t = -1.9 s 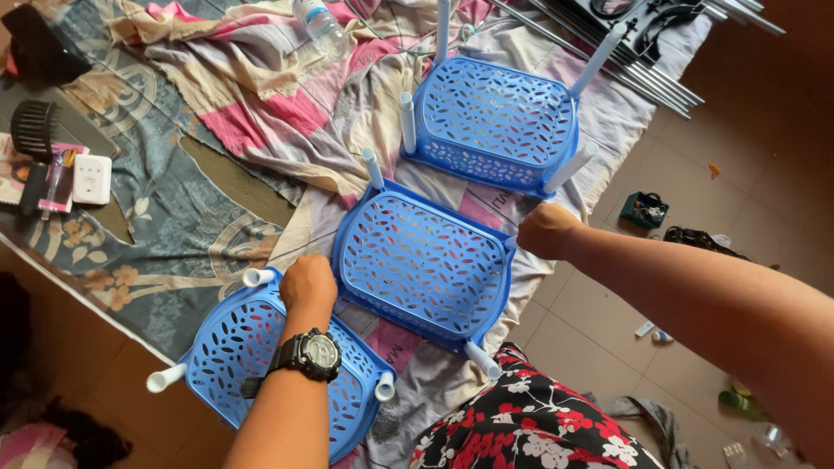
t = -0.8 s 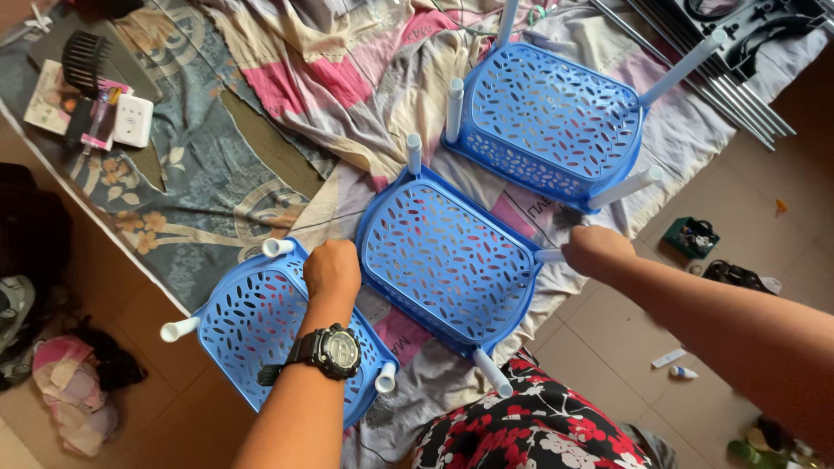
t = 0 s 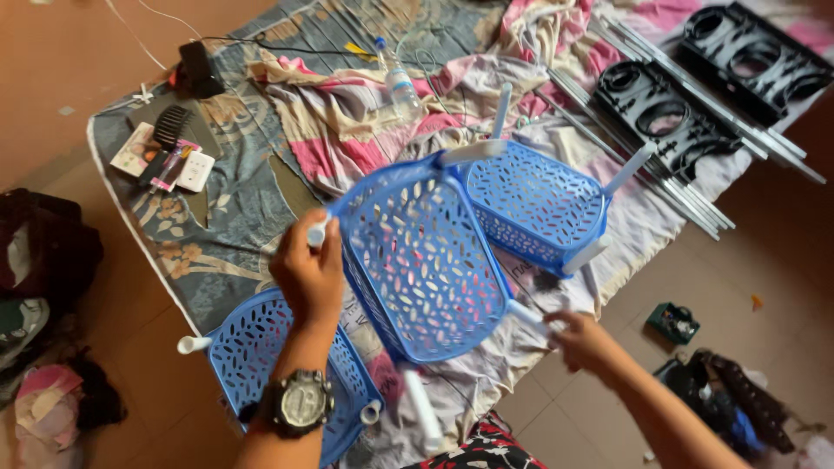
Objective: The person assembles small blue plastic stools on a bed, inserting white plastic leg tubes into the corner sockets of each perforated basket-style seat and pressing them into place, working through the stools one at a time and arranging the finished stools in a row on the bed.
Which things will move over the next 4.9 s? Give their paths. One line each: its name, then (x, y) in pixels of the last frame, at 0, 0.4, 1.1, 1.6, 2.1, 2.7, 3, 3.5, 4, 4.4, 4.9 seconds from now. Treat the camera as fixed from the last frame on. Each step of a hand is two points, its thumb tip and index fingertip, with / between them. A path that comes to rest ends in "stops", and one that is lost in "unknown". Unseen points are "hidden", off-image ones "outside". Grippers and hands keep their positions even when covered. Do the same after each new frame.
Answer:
blue perforated plastic stool with white legs: (420, 264) (391, 270) (377, 300) (417, 306) (421, 291) (437, 284) (440, 283) (442, 283) (444, 280) stops
left hand: (333, 222)/(322, 219) (475, 88)/(429, 119) (541, 356)/(539, 346) (454, 242)/(450, 222) (331, 255)/(337, 247) (357, 268)/(357, 257) (362, 269)/(359, 258) (361, 271)/(360, 258) (358, 269)/(356, 260) (356, 274)/(354, 266) (353, 275)/(351, 269)
right hand: (547, 334)/(541, 323) (602, 307)/(623, 243) (562, 403)/(552, 385) (503, 395)/(505, 364) (461, 382)/(448, 379) (493, 372)/(496, 374) (491, 366)/(493, 363) (489, 362)/(490, 361) (544, 263)/(546, 258) (548, 270)/(553, 271) (542, 268)/(554, 270)

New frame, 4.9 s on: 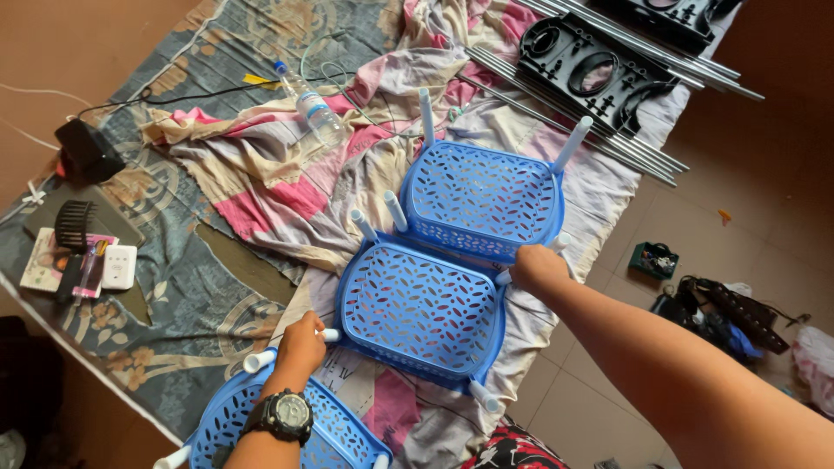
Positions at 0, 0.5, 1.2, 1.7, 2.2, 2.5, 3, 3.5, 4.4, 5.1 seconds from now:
blue perforated plastic stool with white legs: (289, 443) (289, 443) (304, 437) (315, 426) (373, 401) (395, 400) (396, 393) (396, 392) (394, 404) (403, 414)
left hand: (321, 335)/(318, 329) (331, 311)/(324, 298) (185, 460)/(153, 441) (205, 450)/(171, 423) (257, 453)/(242, 435) (325, 464)/(303, 421) outside/(369, 439) outside/(368, 441) outside/(367, 445) outside/(370, 448)
right hand: (513, 271)/(526, 269) (528, 258)/(535, 238) outside outside/(399, 449) (433, 446)/(454, 409) outside/(445, 457) outside outside (473, 386)/(484, 385) (330, 352)/(309, 346)

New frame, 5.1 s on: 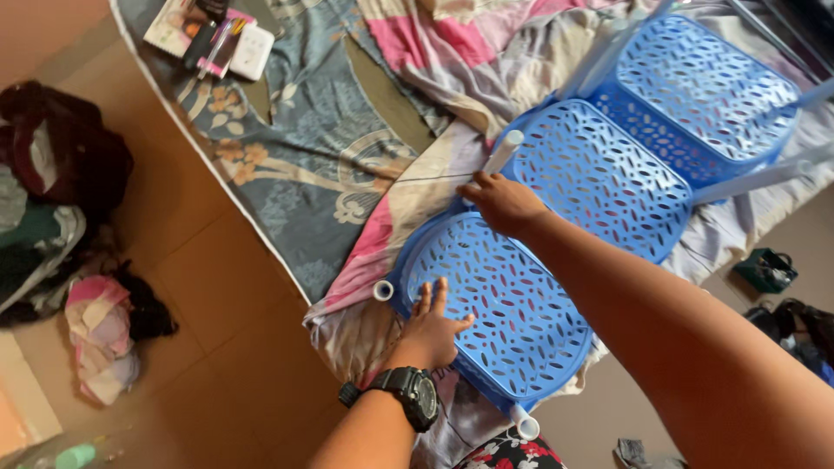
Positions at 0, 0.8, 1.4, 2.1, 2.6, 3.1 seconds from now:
blue perforated plastic stool with white legs: (493, 307) (491, 313) (490, 292) (494, 303) (492, 305) (483, 359)
left hand: (443, 341)/(475, 318) (459, 330)/(478, 320) (470, 307)/(448, 268) (449, 337)/(466, 308) (445, 334)/(462, 312) (311, 296)/(304, 277)
right hand: (479, 203)/(458, 188) (459, 182)/(468, 179) (383, 296)/(381, 287) (444, 286)/(453, 270) (509, 424)/(512, 407) (616, 405)/(604, 393)

